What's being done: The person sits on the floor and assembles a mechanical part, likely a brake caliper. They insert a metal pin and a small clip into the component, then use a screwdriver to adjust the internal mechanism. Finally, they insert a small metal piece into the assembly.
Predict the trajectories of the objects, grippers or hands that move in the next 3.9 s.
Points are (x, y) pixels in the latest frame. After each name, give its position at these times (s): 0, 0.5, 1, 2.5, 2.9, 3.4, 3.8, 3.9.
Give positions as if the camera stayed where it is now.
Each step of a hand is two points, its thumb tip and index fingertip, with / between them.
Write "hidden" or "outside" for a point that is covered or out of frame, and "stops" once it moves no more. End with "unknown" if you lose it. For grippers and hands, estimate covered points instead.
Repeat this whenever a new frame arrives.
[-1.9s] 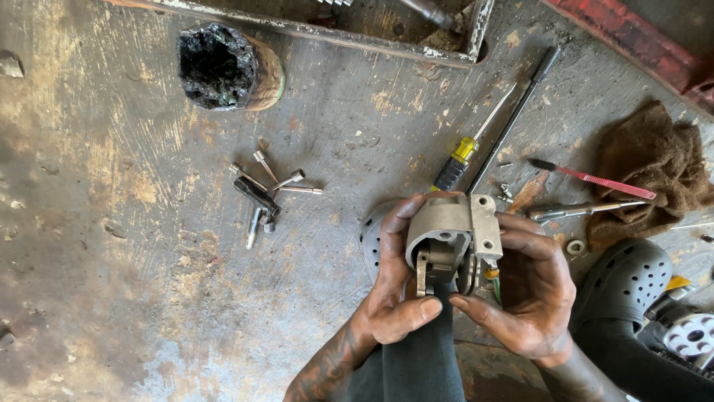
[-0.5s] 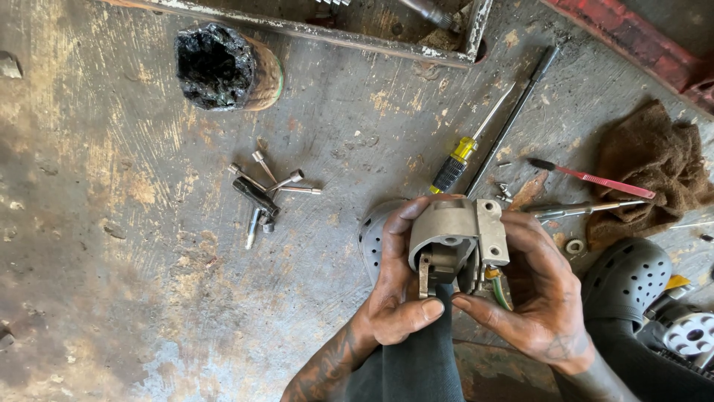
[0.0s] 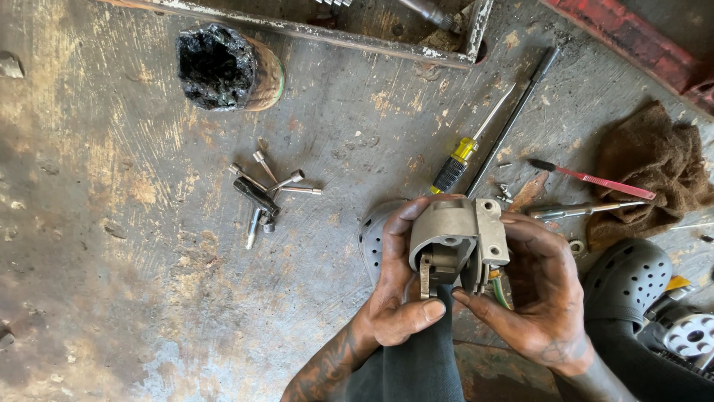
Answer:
grey metal housing with lever and pulley: (457, 246) (460, 244) (461, 247) (446, 244) (438, 241) stops
left hand: (439, 310)/(429, 200) (444, 310)/(427, 199) (447, 314)/(427, 202) (435, 304)/(419, 199) (415, 291)/(409, 199) (421, 299)/(408, 204) stops
right hand: (465, 303)/(506, 227) (469, 304)/(510, 237) (473, 311)/(508, 238) (451, 308)/(486, 253) (471, 304)/(474, 245) (474, 306)/(479, 251) (469, 307)/(477, 259) (471, 307)/(478, 262)

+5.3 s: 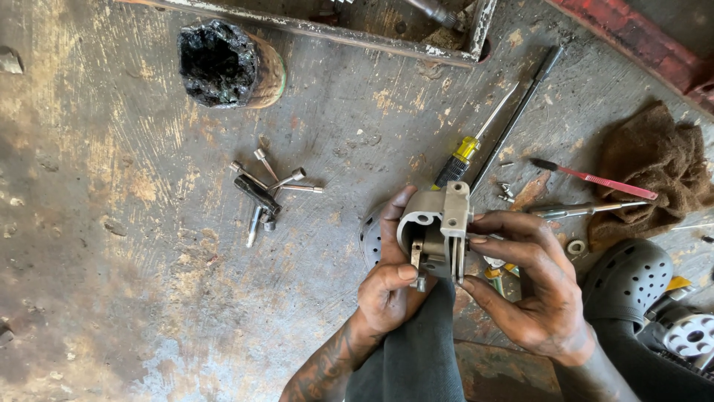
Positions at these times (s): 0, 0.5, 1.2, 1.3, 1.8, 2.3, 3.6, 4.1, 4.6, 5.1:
grey metal housing with lever and pulley: (436, 232) (412, 228) (417, 228) (416, 228) (414, 228) (430, 234) (373, 207) (408, 217) (415, 212) (432, 211)
small metal pin: hidden hidden hidden hidden hidden hidden hidden hidden (507, 215) (418, 238)
left hand: (412, 278)/(415, 188) (388, 271)/(387, 179) (387, 269)/(397, 180) (388, 268)/(398, 180) (386, 270)/(395, 179) (405, 279)/(403, 191) (362, 247)/(343, 168) (393, 262)/(381, 178) (396, 256)/(392, 173) (410, 262)/(403, 179)
right hand: (463, 286)/(475, 246) (510, 273)/(521, 217) (446, 284)/(458, 218) (445, 285)/(457, 219) (442, 288)/(455, 218) (455, 281)/(464, 221) (519, 165)/(520, 157) (514, 171)/(524, 163) (519, 232)/(522, 207) (427, 252)/(418, 247)

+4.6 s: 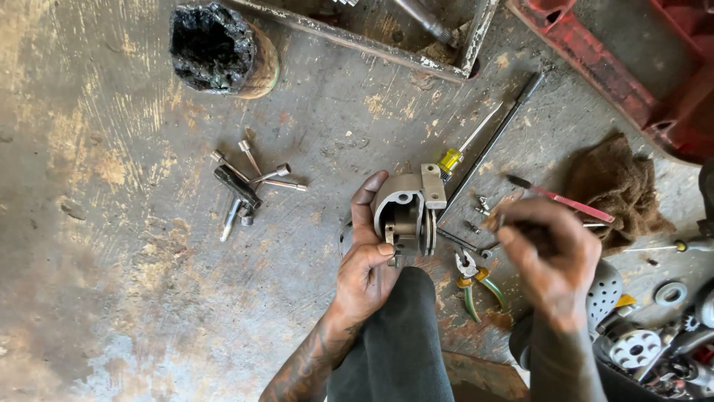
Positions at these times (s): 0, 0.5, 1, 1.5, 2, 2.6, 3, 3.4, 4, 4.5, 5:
grey metal housing with lever and pulley: (409, 210) (426, 210) (429, 209) (431, 208) (433, 208) (425, 220) (427, 223) (426, 229) (425, 225) (425, 224) (421, 219)
small metal pin: (491, 222) (412, 235) (413, 230) (413, 229) hidden hidden hidden hidden hidden hidden hidden
left hand: (389, 251)/(388, 172) (401, 259)/(400, 178) (402, 258)/(404, 178) (408, 261)/(406, 178) (409, 260)/(409, 179) (396, 257)/(414, 172) (385, 258)/(414, 176) (393, 240)/(415, 181) (393, 231)/(414, 179) (397, 233)/(410, 183) (398, 231)/(405, 179)
right hand: (500, 239)/(505, 215) (418, 249)/(412, 243) (431, 244)/(421, 234) (426, 245)/(415, 235) (431, 246)/(416, 231) (432, 296)/(487, 205) (422, 279)/(469, 217) (422, 289)/(483, 223) (426, 281)/(492, 212) (433, 281)/(496, 232) (424, 277)/(479, 206)

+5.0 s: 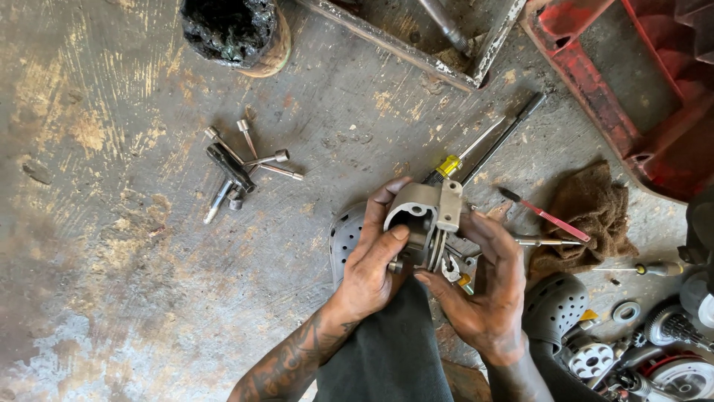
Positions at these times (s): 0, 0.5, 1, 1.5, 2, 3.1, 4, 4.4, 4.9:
grey metal housing with lever and pulley: (424, 223) (427, 223) (420, 223) (423, 224) (541, 297) hidden outside outside outside
large screwdriver with dark clear handle: (533, 241) (533, 241) (533, 241) (533, 241) (533, 241) (533, 241) (533, 241) (533, 241) (496, 213)
left hand: (403, 233)/(410, 182) (400, 236)/(418, 178) (397, 240)/(415, 184) (392, 245)/(417, 178) (547, 375)/(538, 237) unknown
right hand: (420, 281)/(481, 215) (426, 277)/(476, 215) (421, 277)/(466, 225) (427, 267)/(465, 213) (548, 306)/(536, 249) unknown

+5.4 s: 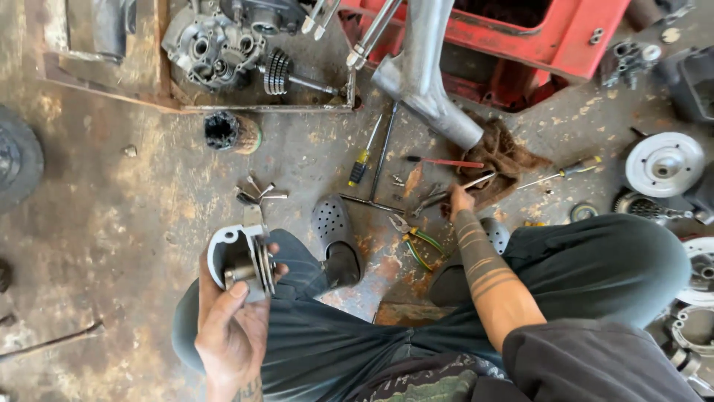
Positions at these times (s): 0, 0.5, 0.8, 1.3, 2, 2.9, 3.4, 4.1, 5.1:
grey metal housing with lever and pulley: (241, 261) (368, 209) (375, 220) (362, 231) (383, 239) (399, 238) (399, 234) (407, 237) (460, 268)
large screwdriver with dark clear handle: (457, 190) (514, 222) (614, 250) (575, 243) (605, 265) (544, 279) (573, 277) (532, 272) outside
left hand: (247, 291)/(234, 228) (376, 271)/(343, 170) (390, 269)/(351, 179) (382, 286)/(340, 191) (397, 297)/(366, 196) (408, 298)/(380, 202) (408, 294)/(378, 201) (417, 287)/(384, 202) (443, 315)/(442, 217)
right hand: (453, 187)/(448, 193) (502, 233)/(499, 226) (534, 271)/(543, 225) (476, 270)/(496, 224) (500, 285)/(512, 237) (460, 289)/(470, 256) (476, 285)/(494, 249) (460, 279)/(468, 246) (669, 305)/(660, 265)

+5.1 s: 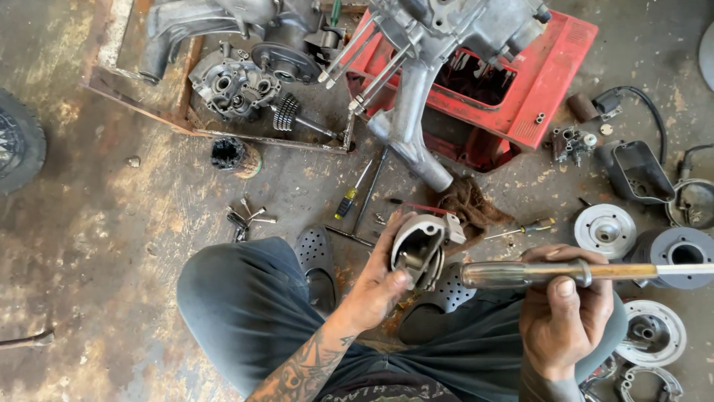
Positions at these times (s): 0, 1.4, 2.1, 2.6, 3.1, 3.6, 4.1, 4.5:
grey metal housing with lever and pulley: (422, 250) (454, 269) (423, 266) (437, 273) (445, 266) (481, 283) (508, 304) (508, 315)
large screwdriver with dark clear handle: (608, 271) (519, 279) (517, 323) (525, 316) (580, 322) (711, 383) (695, 332) outside
left hand: (405, 277)/(413, 216) (410, 273)/(434, 233) (386, 267)/(407, 232) (395, 291)/(415, 239) (421, 268)/(442, 230) (468, 287)/(482, 253) (479, 292)/(503, 265) (486, 314)/(506, 270)
right hand: (562, 282)/(560, 258) (482, 303)/(483, 272) (456, 315)/(480, 322) (454, 315)/(480, 322) (535, 343)/(536, 317) (603, 363)/(638, 331) (610, 332)/(651, 298) (662, 359)/(696, 322)

